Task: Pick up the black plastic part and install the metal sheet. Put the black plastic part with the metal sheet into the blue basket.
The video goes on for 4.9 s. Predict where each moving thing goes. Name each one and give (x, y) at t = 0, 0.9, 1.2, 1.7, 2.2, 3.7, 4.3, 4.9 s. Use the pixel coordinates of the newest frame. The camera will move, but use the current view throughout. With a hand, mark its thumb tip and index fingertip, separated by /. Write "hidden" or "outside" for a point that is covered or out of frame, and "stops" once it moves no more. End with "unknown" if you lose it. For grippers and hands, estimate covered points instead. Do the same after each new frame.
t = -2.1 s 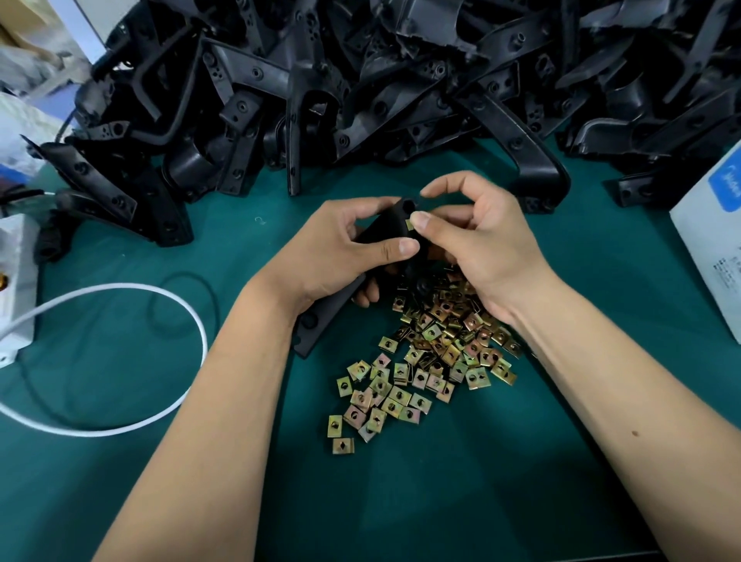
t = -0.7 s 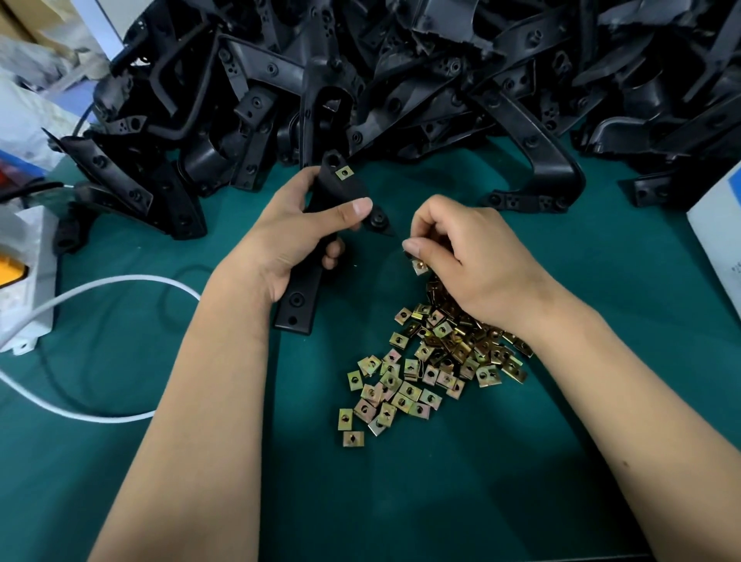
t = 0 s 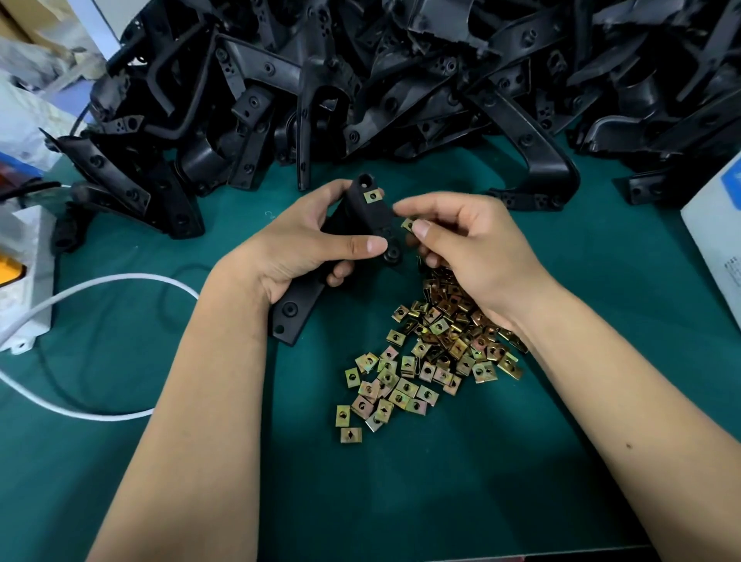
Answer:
black plastic bracket: (342, 238) (344, 234) (359, 234) (354, 233) (536, 205) hidden hidden hidden
black plastic bracket: (315, 81) (315, 81) (315, 81) (315, 81) (315, 81) (315, 81) (315, 81) (268, 176)
brass metal clip: (373, 196) (378, 197) (392, 206) (391, 180) (626, 112) hidden hidden hidden
brass metal clip: (409, 224) (402, 234) (399, 243) (410, 213) (635, 169) hidden hidden hidden
left hand: (384, 246)/(379, 200) (394, 251)/(386, 201) (402, 257)/(395, 208) (391, 196)/(388, 189) (602, 110)/(596, 126) outside (349, 198)/(360, 199) (280, 168)/(254, 161)
right hand: (416, 229)/(396, 213) (408, 232)/(402, 226) (403, 243)/(416, 217) (401, 224)/(409, 209) (619, 169)/(632, 188) outside (382, 235)/(371, 221) (290, 241)/(285, 248)

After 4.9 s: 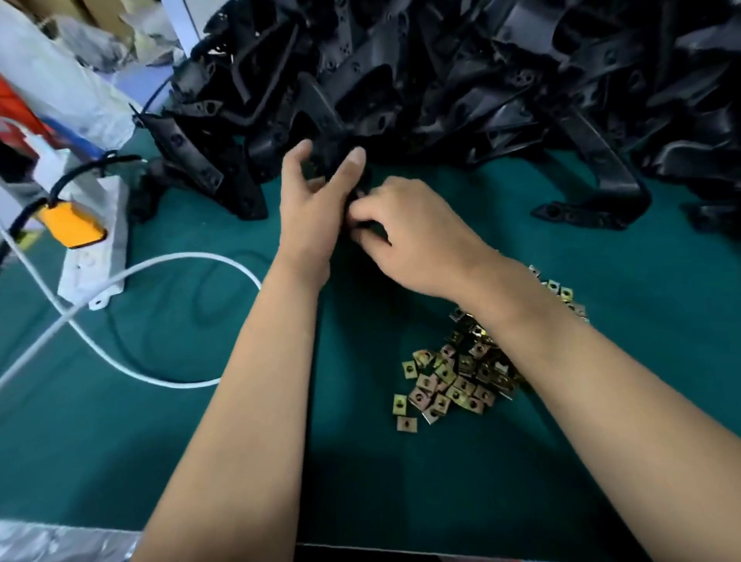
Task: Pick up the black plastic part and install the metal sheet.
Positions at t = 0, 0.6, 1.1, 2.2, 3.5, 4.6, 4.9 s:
black plastic bracket: (342, 168) (329, 171) (376, 204) (419, 278) (427, 285) (393, 245) (399, 251)
brass metal clip: hidden hidden hidden hidden (458, 223) (379, 187) (391, 198)
left hand: (356, 161)/(328, 153) (335, 187)/(338, 147) (395, 204)/(396, 191) (459, 261)/(438, 251) (478, 259)/(437, 241) (409, 186)/(373, 174) (430, 206)/(395, 182)
right hand: (359, 232)/(352, 238) (383, 406)/(381, 379) (448, 281)/(452, 292) (490, 214)/(478, 193) (465, 217)/(460, 212) (455, 280)/(462, 273) (444, 286)/(447, 275)

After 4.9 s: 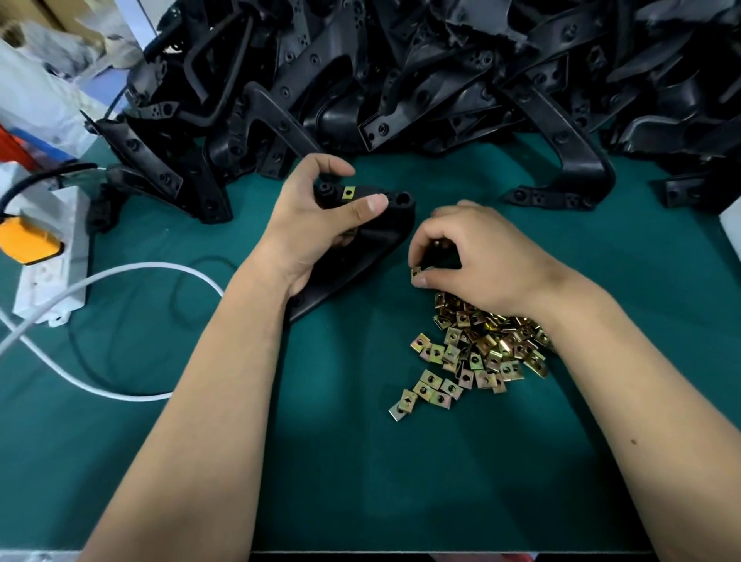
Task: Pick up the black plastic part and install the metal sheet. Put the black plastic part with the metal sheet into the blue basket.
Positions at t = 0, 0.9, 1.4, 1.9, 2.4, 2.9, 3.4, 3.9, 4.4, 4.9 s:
black plastic bracket: (365, 246) (377, 281) (383, 287) (380, 287) (379, 272) (379, 272) (378, 264) (425, 257) outside outside
brass metal clip: (348, 192) (390, 226) (395, 232) (394, 233) (388, 216) (389, 217) (376, 212) (433, 191) outside hidden
brass metal clip: (415, 273) (424, 231) (430, 240) (430, 243) (428, 227) (428, 229) (412, 222) (477, 203) outside hidden
left hand: (386, 198)/(354, 175) (424, 269)/(395, 218) (428, 272)/(399, 222) (427, 274)/(397, 222) (422, 258)/(385, 213) (425, 256)/(384, 213) (416, 240)/(372, 214) (460, 207)/(430, 190) outside outside
right hand: (410, 278)/(413, 267) (422, 228)/(428, 223) (427, 240)/(430, 236) (424, 242)/(433, 236) (427, 219)/(423, 210) (426, 218)/(425, 227) (423, 233)/(405, 222) (467, 217)/(472, 203) outside outside

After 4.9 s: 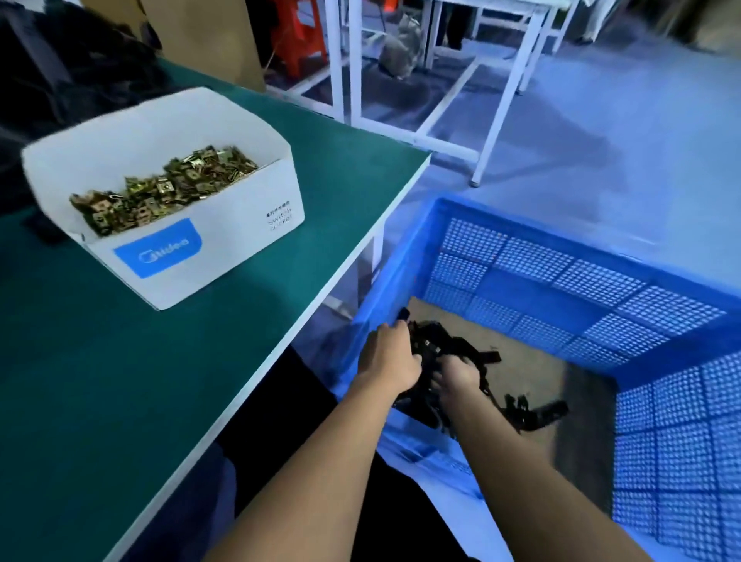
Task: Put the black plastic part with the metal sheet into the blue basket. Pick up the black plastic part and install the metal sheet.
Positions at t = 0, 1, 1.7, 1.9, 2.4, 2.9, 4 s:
left hand: (418, 352)/(404, 335) outside unknown
right hand: (442, 365)/(451, 353) outside unknown

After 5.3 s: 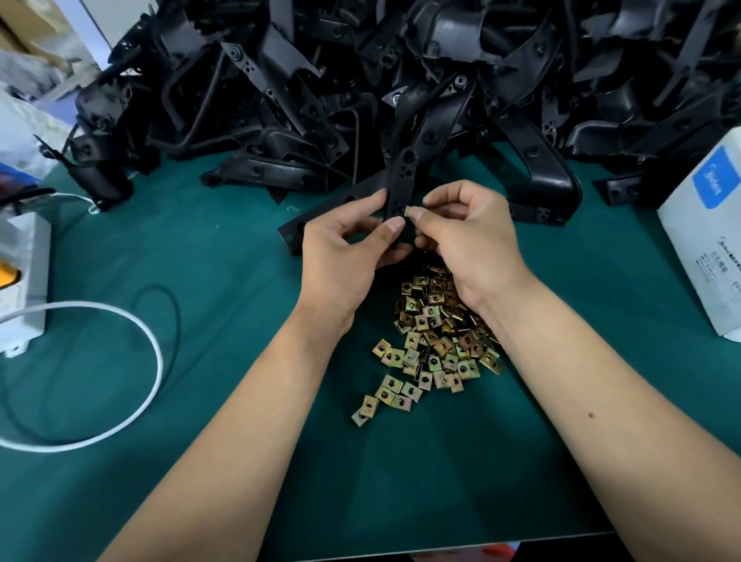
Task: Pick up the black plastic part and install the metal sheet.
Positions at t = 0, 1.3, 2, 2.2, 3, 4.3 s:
black plastic bracket: (370, 197) (346, 189) (360, 196) (365, 196) (378, 200) (336, 192)
brass metal clip: (409, 212) (374, 207) (386, 212) (391, 216) (407, 222) (367, 206)
brass metal clip: hidden (413, 205) (430, 189) (430, 187) (428, 190) (454, 181)
left hand: (397, 226)/(387, 196) (367, 219)/(355, 180) (376, 221)/(373, 191) (380, 224)/(380, 187) (399, 233)/(401, 193) (358, 213)/(357, 185)
right hand: (411, 214)/(424, 205) (412, 212)/(404, 198) (436, 196)/(428, 189) (432, 199)/(430, 188) (431, 198)/(433, 193) (416, 253)/(431, 250)

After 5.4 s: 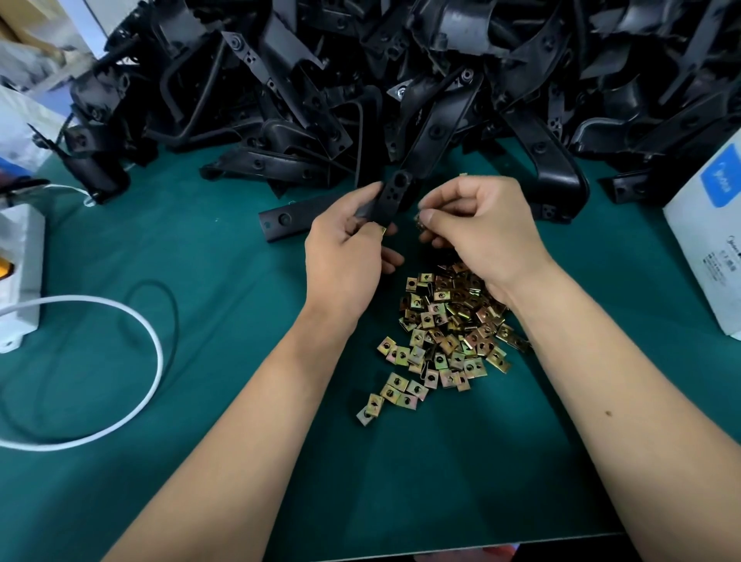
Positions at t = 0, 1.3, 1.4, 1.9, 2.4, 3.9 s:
black plastic bracket: (353, 203) (357, 204) (361, 204) (360, 210) (352, 213) (352, 188)
brass metal clip: (382, 231) (360, 217) (362, 215) (366, 214) (357, 218) hidden
brass metal clip: (419, 219) (397, 219) (395, 220) (395, 227) (384, 228) (407, 195)
left hand: (364, 232)/(378, 182) (389, 223)/(373, 202) (386, 222)/(372, 202) (390, 225)/(374, 206) (379, 238)/(365, 216) (375, 222)/(374, 193)
right hand: (425, 217)/(422, 209) (398, 231)/(398, 218) (395, 230)/(398, 220) (393, 234)/(399, 225) (392, 236)/(390, 229) (416, 197)/(411, 197)

